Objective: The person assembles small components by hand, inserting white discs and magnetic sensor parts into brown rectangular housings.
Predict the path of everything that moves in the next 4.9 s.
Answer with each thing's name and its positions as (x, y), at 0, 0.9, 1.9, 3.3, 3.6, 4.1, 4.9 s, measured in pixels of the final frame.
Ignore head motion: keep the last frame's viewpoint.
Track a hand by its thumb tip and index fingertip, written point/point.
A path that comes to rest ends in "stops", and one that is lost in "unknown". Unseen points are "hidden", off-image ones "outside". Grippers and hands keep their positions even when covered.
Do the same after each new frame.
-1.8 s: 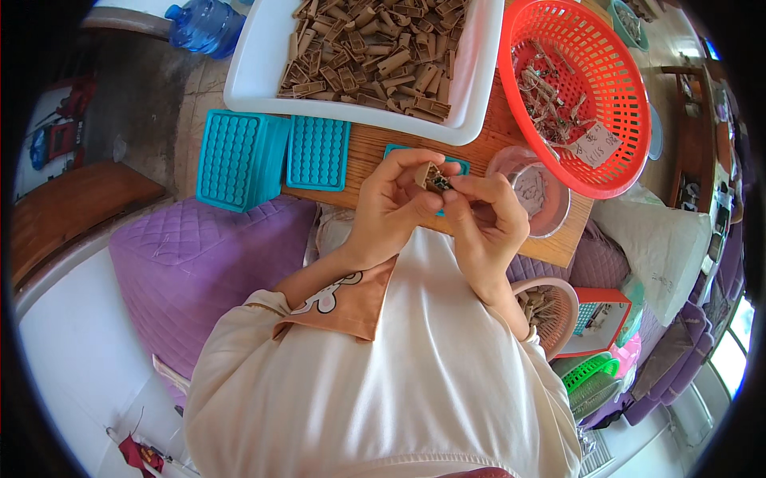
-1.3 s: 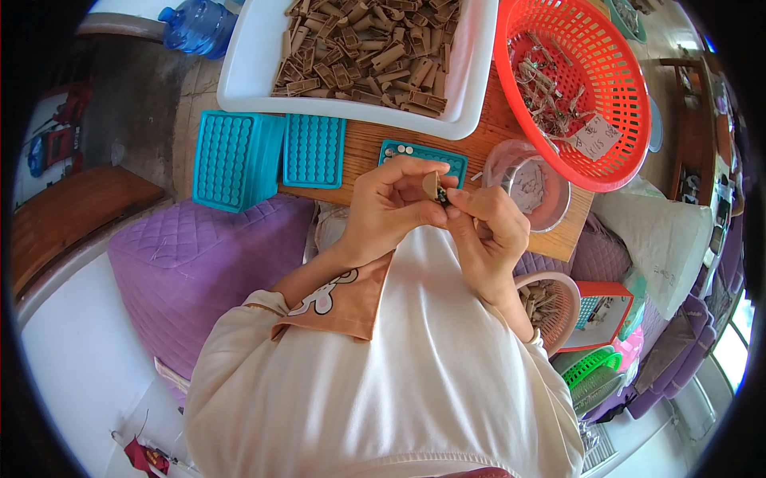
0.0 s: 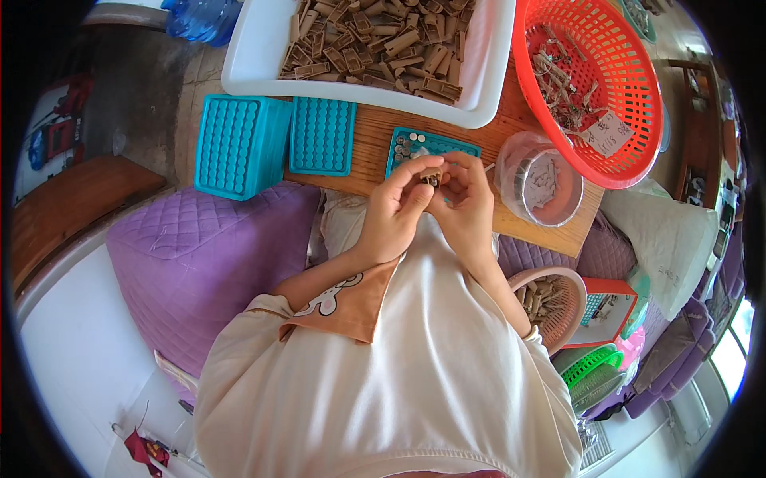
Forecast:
brown plastic housing half: (431, 179) (385, 187) (398, 189) (389, 182) (394, 177) (405, 186) (411, 197)
LED wire string with circuit board: (432, 182) (386, 179) (396, 180) (389, 173) (392, 172) (404, 184) (411, 194)
silver button cell: hidden hidden (404, 179) (389, 175) hidden hidden hidden
silver button cell: hidden hidden hidden (415, 150) (397, 177) (412, 192) (419, 202)
left hand: (428, 184)/(436, 161) (383, 184)/(389, 160) (396, 190)/(404, 167) (386, 177)/(395, 160) (395, 183)/(400, 159) (404, 192)/(412, 175) (413, 201)/(422, 187)
right hand: (428, 188)/(442, 157) (429, 144)/(427, 134) (407, 183)/(413, 177) (421, 153)/(419, 145) (405, 177)/(406, 172) (417, 185)/(418, 180) (426, 199)/(424, 194)

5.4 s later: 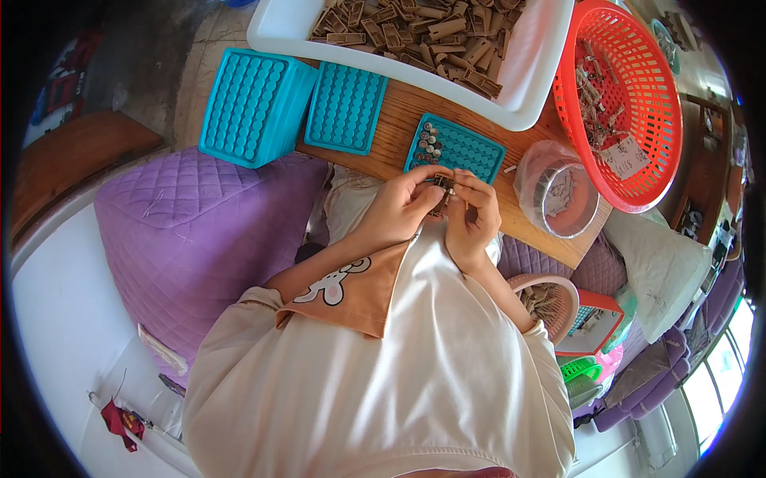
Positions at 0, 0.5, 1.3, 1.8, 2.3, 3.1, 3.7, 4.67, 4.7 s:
brown plastic housing half: (440, 186) (446, 189) (407, 175) (416, 165) (428, 177) (413, 167) (402, 158) (409, 141) (410, 142)
LED wire string with circuit board: (440, 182) (445, 189) (410, 167) (417, 158) (429, 172) hidden hidden hidden hidden
silver button cell: hidden hidden (439, 145) (443, 158) (435, 177) hidden hidden hidden hidden
left hand: (440, 191)/(449, 177) (441, 201)/(447, 177) (410, 168)/(425, 163) (417, 165)/(425, 149) (432, 182)/(437, 165) (418, 175)/(428, 160) (407, 166)/(419, 157) (419, 152)/(426, 133) (419, 154)/(426, 134)
right hand: (453, 192)/(458, 190) (452, 197)/(459, 195) (449, 150)/(451, 131) (447, 162)/(459, 136) (446, 179)/(448, 173) (438, 163)/(425, 129) (468, 12)/(446, 11) (467, 16)/(452, 9) (465, 19)/(450, 14)

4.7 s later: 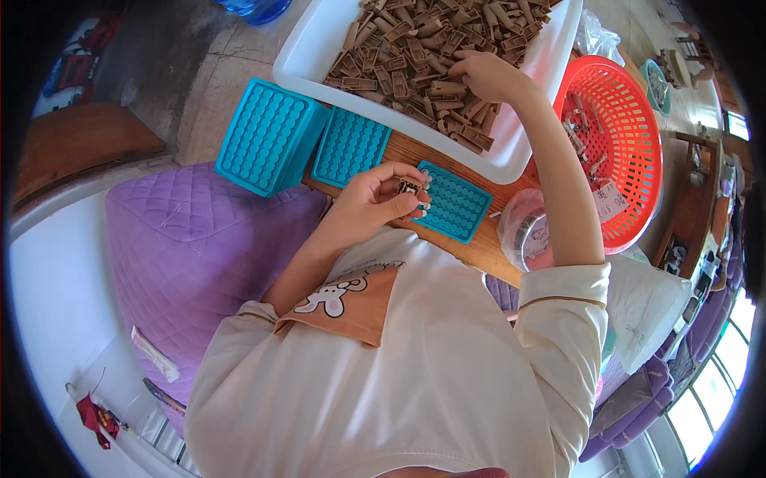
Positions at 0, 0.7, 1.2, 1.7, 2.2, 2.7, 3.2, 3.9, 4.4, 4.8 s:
brown plastic housing half: (408, 189) (401, 163) (427, 171) (434, 190) (453, 209) (404, 176) (427, 189) (451, 204) (457, 232) (453, 224)
LED wire string with circuit board: hidden (397, 153) (414, 156) (431, 160) (452, 174) (427, 181) (444, 213) (463, 252) (451, 263) hidden
brown plastic housing cover half: hidden (469, 141) (446, 179) (436, 180) (455, 200) (406, 168) (432, 178) (458, 203) (464, 231) (460, 223)
small white plastic tab: hidden hidden hidden hidden hidden hidden hidden (560, 235) (505, 224) (477, 220)
left hand: (415, 200)/(422, 182) (389, 160)/(401, 135) (430, 190)/(432, 153) (444, 201)/(447, 167) (462, 218)/(467, 190) (407, 189)/(415, 167) (420, 182)/(441, 176) (437, 179)/(467, 195) (450, 205)/(471, 214) (450, 201)/(471, 207)
right hand: (466, 72)/(452, 66) (471, 161)/(476, 139) (448, 197)/(459, 175) (426, 207)/(435, 189) (441, 224)/(451, 198) (540, 244)/(541, 233) (542, 229)/(542, 225) (560, 239)/(558, 235) (512, 228)/(513, 220) (490, 228)/(494, 224)

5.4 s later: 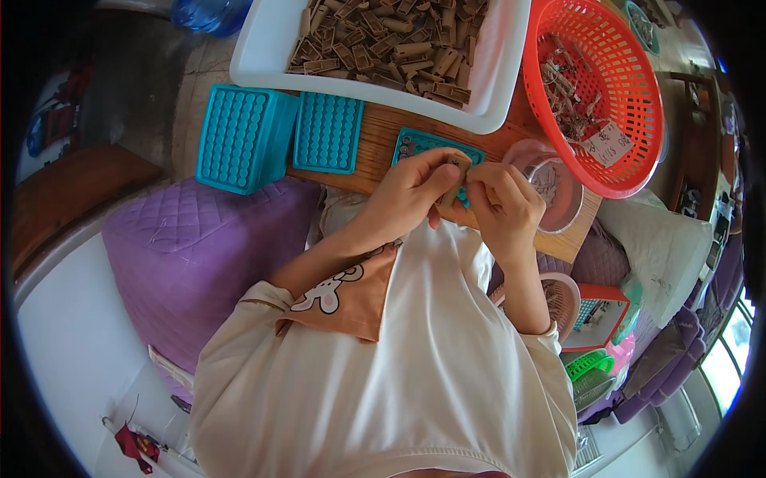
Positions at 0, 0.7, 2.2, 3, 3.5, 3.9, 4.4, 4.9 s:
brown plastic housing half: (452, 177) (452, 176) (536, 246) hidden hidden hidden hidden hidden
LED wire string with circuit board: hidden (403, 134) (509, 223) hidden hidden hidden hidden hidden
brown plastic housing cover half: (460, 171) (457, 170) (543, 244) hidden hidden hidden hidden hidden
brown plastic housing half: hidden hidden hidden hidden (463, 42) (461, 87) (455, 164) (443, 172)
LED wire string with circuit board: hidden hidden hidden hidden (627, 58) (554, 143) (509, 166) (496, 169)
left hand: (456, 166)/(470, 169) (465, 194)/(471, 167) (517, 249)/(519, 206) (447, 100)/(444, 88) (466, 58)/(480, 42) (537, 153)/(547, 129) (501, 181)/(498, 152) (481, 180)/(479, 153)
right hand: (478, 178)/(478, 174) (498, 187)/(485, 177) (554, 253)/(550, 229) (563, 97)/(563, 82) (630, 72)/(621, 53) (559, 151)/(564, 130) (517, 171)/(524, 148) (501, 175)/(510, 158)

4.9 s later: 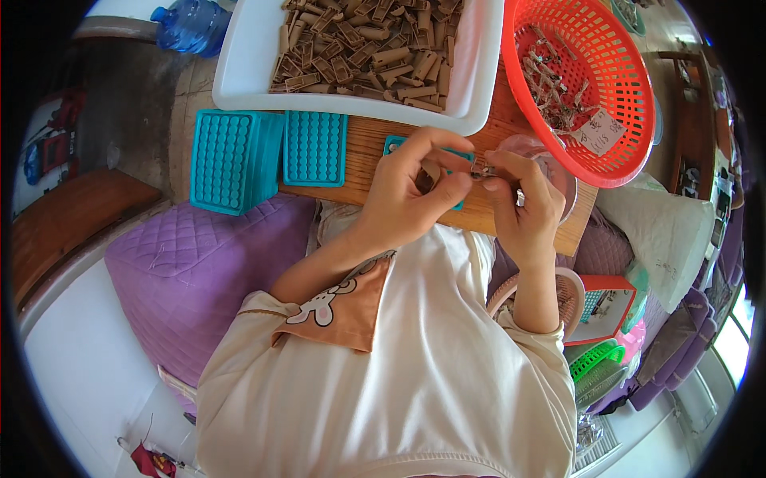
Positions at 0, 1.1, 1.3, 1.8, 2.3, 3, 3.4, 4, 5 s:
brown plastic housing half: (427, 178) (462, 174) (457, 172) (458, 175) (440, 163) (397, 166) (389, 177) (364, 174) (389, 188)
LED wire string with circuit board: (481, 171) (475, 178) (468, 180) (464, 186) (436, 156) (393, 160) (389, 175) (362, 164) (387, 179)
left hand: (466, 184)/(463, 156) (462, 200)/(464, 143) (461, 202)/(465, 147) (463, 203)/(474, 155) (433, 159)/(441, 124) (386, 163)/(394, 140) (390, 183)/(391, 159) (361, 168)/(364, 148) (390, 190)/(401, 170)
right hand: (486, 176)/(493, 158) (473, 189)/(484, 185) (471, 189)/(480, 187) (467, 197)/(476, 189) (455, 189)/(469, 164) (423, 188)/(430, 148) (402, 189)/(405, 167) (414, 173)/(411, 158) (400, 183)/(411, 174)

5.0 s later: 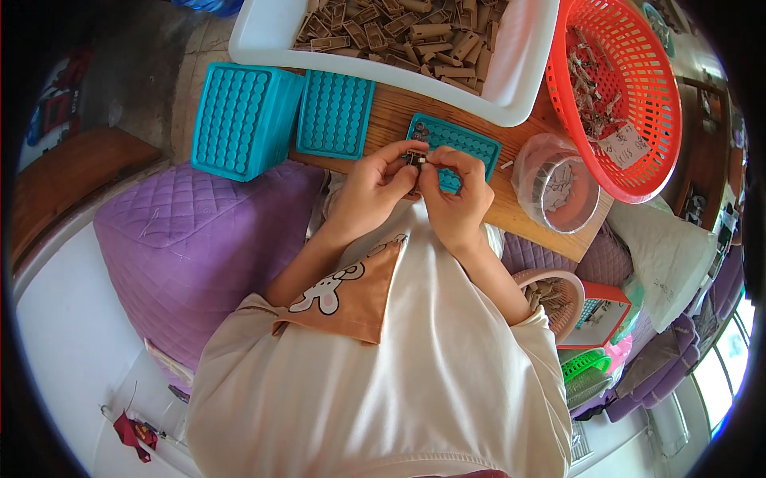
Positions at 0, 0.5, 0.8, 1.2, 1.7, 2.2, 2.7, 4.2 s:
brown plastic housing half: (413, 167) (413, 168) (391, 167) (388, 160) (412, 169) (405, 163) (387, 156) (405, 157)
LED wire string with circuit board: (412, 158) (413, 158) (391, 157) (389, 151) (412, 165) (404, 158) (390, 143) (400, 153)
silver button cell: (423, 160) (420, 163) (392, 162) (391, 157) (390, 154) (389, 151) (389, 148) hidden
silver button cell: hidden hidden hidden (428, 137) (415, 172) (401, 162) (388, 152) hidden
left hand: (414, 170)/(427, 150) (415, 171)/(426, 150) (391, 164)/(405, 149) (387, 159)/(401, 143) (412, 175)/(424, 156) (404, 163)/(419, 152) (388, 146)/(401, 134) (403, 166)/(423, 151)
right hand: (426, 164)/(441, 157) (434, 168)/(440, 167) (437, 147)/(445, 130) (435, 142)/(444, 126) (422, 173)/(431, 168) (433, 162)/(435, 153) (432, 137)/(432, 127) (471, 2)/outside

